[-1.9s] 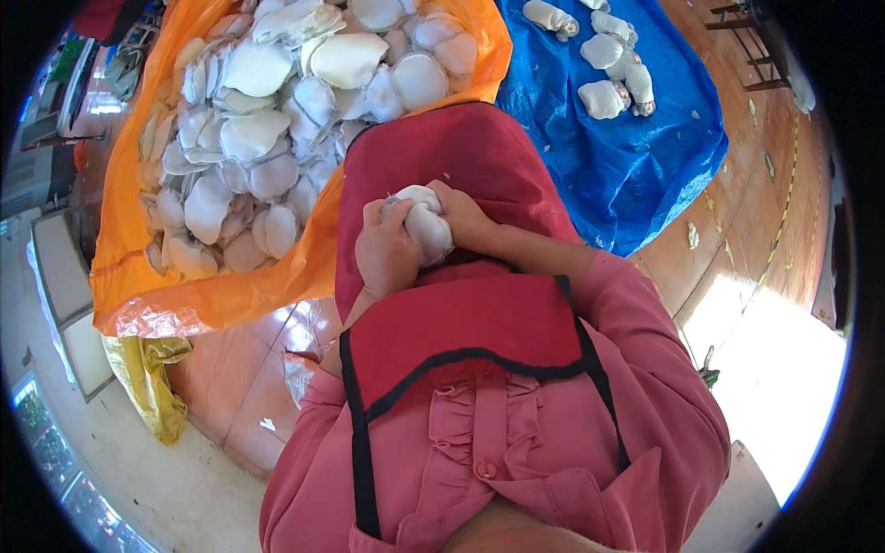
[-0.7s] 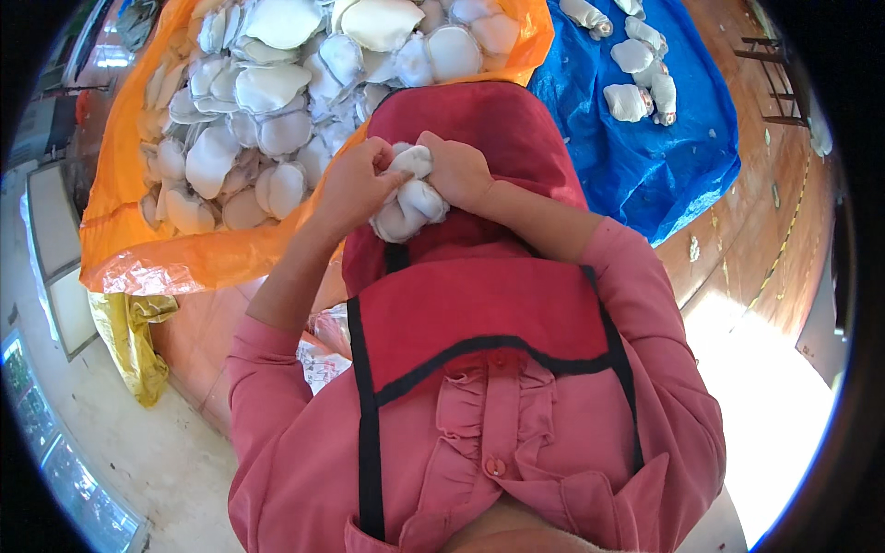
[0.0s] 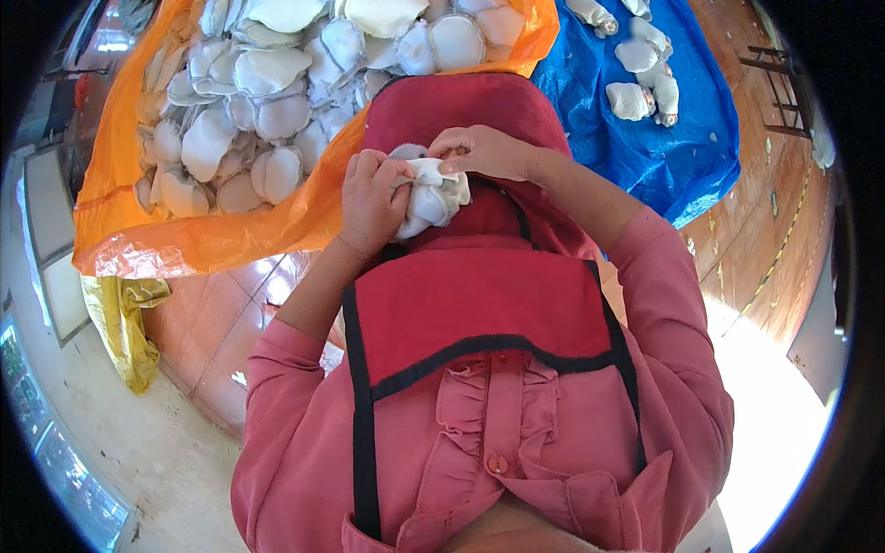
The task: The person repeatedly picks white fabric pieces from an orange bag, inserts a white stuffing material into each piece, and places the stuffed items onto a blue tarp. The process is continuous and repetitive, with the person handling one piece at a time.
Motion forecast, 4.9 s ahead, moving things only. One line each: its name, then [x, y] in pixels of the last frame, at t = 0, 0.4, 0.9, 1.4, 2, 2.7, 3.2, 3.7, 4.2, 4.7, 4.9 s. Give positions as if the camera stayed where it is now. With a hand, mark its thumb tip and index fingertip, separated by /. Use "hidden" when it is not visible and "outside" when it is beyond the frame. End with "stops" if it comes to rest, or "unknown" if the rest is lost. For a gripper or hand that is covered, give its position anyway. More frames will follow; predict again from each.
white and gray fabric plush toy shell: [427, 189] [417, 193] [404, 199] [403, 196] [406, 191] [406, 168] [422, 177] [431, 186] [435, 188] [414, 210] [413, 210]
left hand: [403, 183]/[403, 172] [392, 179]/[384, 163] [384, 188]/[380, 173] [393, 183]/[379, 172] [374, 172]/[369, 167] [378, 166]/[369, 155] [404, 202]/[401, 175] [414, 209]/[413, 185] [422, 205]/[421, 183] [407, 209]/[412, 184] [410, 220]/[419, 188]
right hand: [442, 175]/[429, 161] [420, 180]/[422, 162] [416, 177]/[422, 164] [408, 170]/[415, 159] [412, 180]/[413, 170] [426, 157]/[425, 142] [439, 187]/[427, 184] [461, 178]/[452, 171] [438, 203]/[412, 155] [442, 204]/[421, 176] [445, 201]/[425, 178]

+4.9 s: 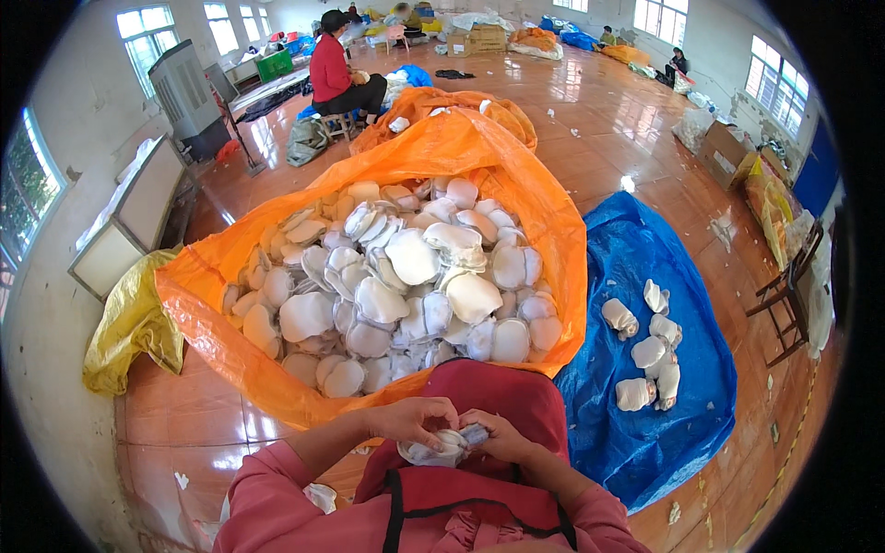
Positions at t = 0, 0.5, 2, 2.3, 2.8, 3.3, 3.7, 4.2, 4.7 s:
white and gray fabric plush toy shell: [442, 445] [451, 438] [443, 435] [447, 442] [473, 431] [473, 426] [454, 418] [455, 418] [478, 410]
left hand: [441, 449]/[454, 432] [454, 440]/[448, 422] [441, 412]/[439, 405] [443, 425]/[440, 414] [448, 426]/[457, 423] [465, 419]/[456, 414] [447, 400]/[449, 395] [440, 397]/[456, 393] [456, 414]/[457, 404]
right hand: [465, 449]/[458, 429] [463, 428]/[459, 413] [452, 426]/[454, 412] [454, 427]/[457, 417] [480, 409]/[477, 400] [477, 407]/[480, 396] [465, 418]/[470, 394] [468, 426]/[475, 395] [479, 410]/[486, 390]

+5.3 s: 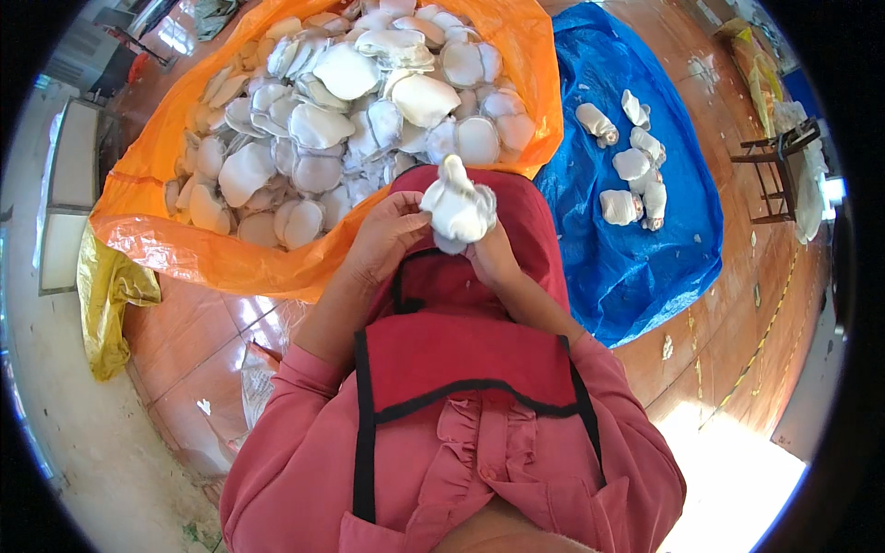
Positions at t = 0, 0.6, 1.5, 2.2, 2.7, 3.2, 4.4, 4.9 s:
white and gray fabric plush toy shell: [458, 206] [448, 193] [435, 227] [436, 242] [426, 232] [434, 241] [440, 255] [435, 266]
left hand: [427, 211]/[428, 202] [425, 204]/[428, 204] [410, 218]/[406, 196] [423, 239]/[417, 207] [417, 263]/[433, 256] [430, 288]/[442, 277] [425, 279]/[438, 263] [427, 301]/[436, 292]
right hand: [463, 208]/[461, 191] [451, 212]/[465, 193] [455, 224]/[457, 204] [462, 230]/[462, 208] [442, 228]/[444, 218] [459, 214]/[455, 212] [451, 227]/[452, 235] [446, 260]/[447, 245]

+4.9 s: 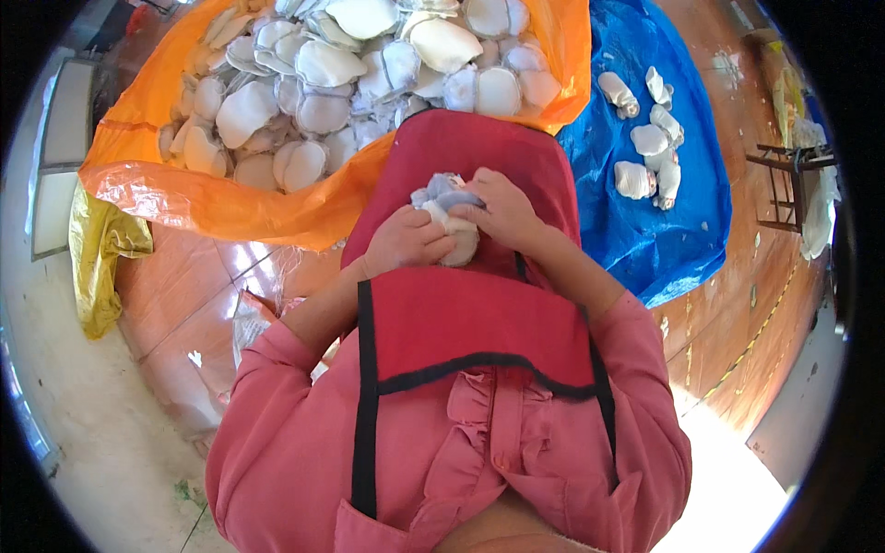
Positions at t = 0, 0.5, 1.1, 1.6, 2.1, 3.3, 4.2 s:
white and gray fabric plush toy shell: [448, 217] [445, 213] [457, 224] [448, 209] [428, 241] [432, 234] [442, 239]
left hand: [437, 254]/[448, 245] [425, 259]/[444, 238] [448, 244]/[443, 225] [424, 198]/[422, 192] [419, 201]/[423, 213] [412, 208]/[402, 204] [440, 213]/[430, 201]
right hand: [459, 211]/[462, 195] [479, 172]/[473, 174] [465, 169]/[462, 179] [478, 188]/[463, 164] [439, 236]/[426, 213] [440, 225]/[436, 212] [458, 221]/[459, 214]

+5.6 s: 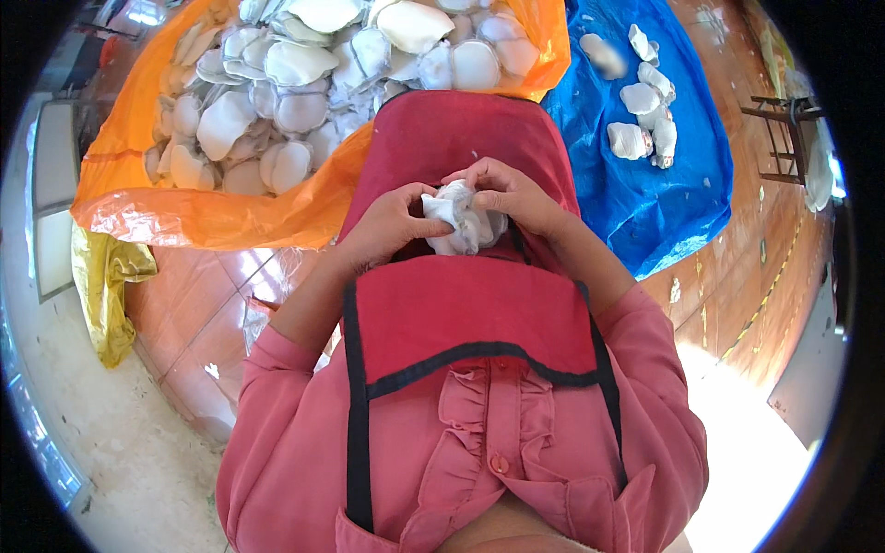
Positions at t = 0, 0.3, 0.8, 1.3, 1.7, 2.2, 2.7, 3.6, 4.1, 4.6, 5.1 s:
white and gray fabric plush toy shell: [460, 218] [467, 221] [466, 214] [466, 208] [474, 210] [466, 215] [475, 207] [445, 170] [456, 168] [454, 162] [469, 171]
left hand: [447, 229]/[445, 202] [455, 234]/[444, 212] [465, 211]/[449, 188] [466, 219]/[463, 185] [470, 225]/[465, 177] [461, 223]/[463, 189] [463, 207]/[479, 185] [429, 149]/[424, 122] [445, 162]/[436, 128] [440, 156]/[431, 124] [466, 171]/[438, 137]
right hand: [471, 201]/[466, 188] [473, 217]/[464, 194] [471, 194]/[472, 178] [463, 180]/[470, 173] [474, 200]/[461, 180] [468, 219]/[462, 191] [466, 194]/[474, 181] [454, 180]/[462, 143] [469, 164]/[473, 151] [468, 172]/[478, 162] [483, 147]/[482, 137]

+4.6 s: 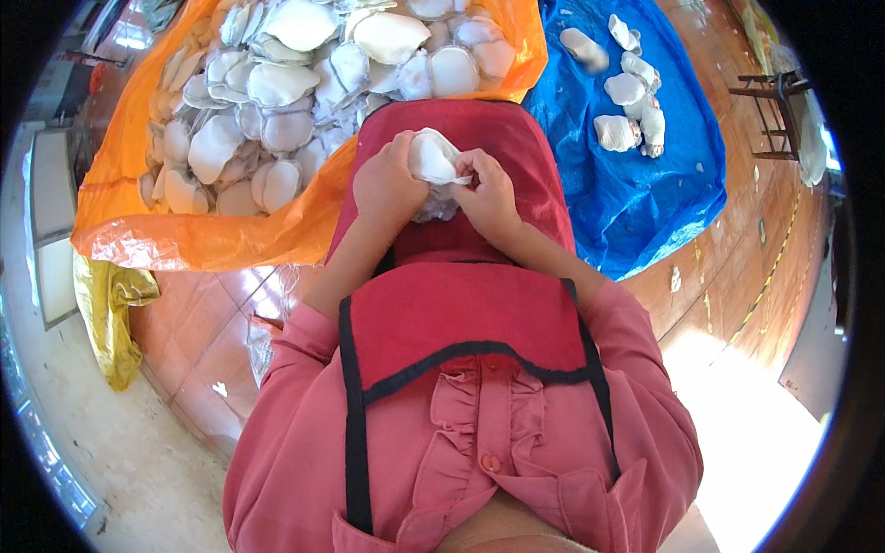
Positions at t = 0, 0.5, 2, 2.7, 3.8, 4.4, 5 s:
white and gray fabric plush toy shell: [436, 171] [453, 178] [440, 202] [447, 211] [449, 207] [447, 203] [440, 190]
left hand: [422, 166]/[410, 135] [448, 179]/[419, 147] [430, 199]/[409, 187] [449, 217]/[444, 205] [413, 188]/[413, 195] [436, 198]/[420, 186] [428, 196]/[416, 193]
right hand: [451, 180]/[460, 169] [466, 153]/[464, 144] [445, 188]/[442, 161] [445, 183]/[463, 180] [453, 197]/[473, 190] [446, 188]/[456, 172] [439, 178]/[451, 162]

